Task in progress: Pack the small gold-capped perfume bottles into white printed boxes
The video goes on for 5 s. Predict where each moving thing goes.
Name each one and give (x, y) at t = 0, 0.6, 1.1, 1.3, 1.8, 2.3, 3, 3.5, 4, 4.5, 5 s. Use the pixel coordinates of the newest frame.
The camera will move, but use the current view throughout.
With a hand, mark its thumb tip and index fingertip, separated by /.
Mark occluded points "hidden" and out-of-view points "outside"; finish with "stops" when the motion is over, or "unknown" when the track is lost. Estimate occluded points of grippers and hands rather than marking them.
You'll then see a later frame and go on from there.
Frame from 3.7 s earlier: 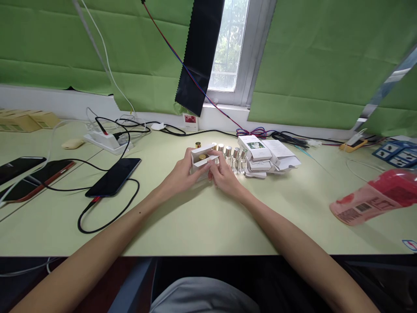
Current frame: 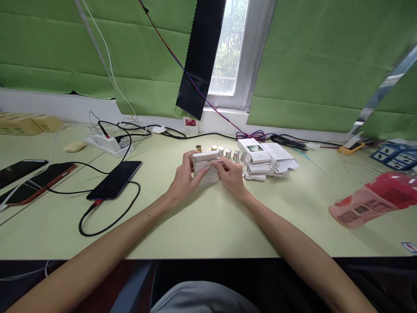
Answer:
left hand: (209, 168)/(200, 154) (206, 165)/(196, 158) (207, 166)/(197, 158) (207, 167)/(198, 158) (209, 169)/(199, 157) (207, 167)/(203, 159) (208, 169)/(203, 158) (209, 169)/(203, 160) (203, 163)/(198, 161) (203, 164)/(203, 160) (204, 163)/(204, 162)
right hand: (213, 160)/(212, 169) (223, 154)/(222, 167) (226, 152)/(226, 171) (223, 154)/(225, 171) (221, 157)/(216, 159) (221, 154)/(211, 162) (219, 160)/(209, 161) (218, 161)/(212, 160) stops

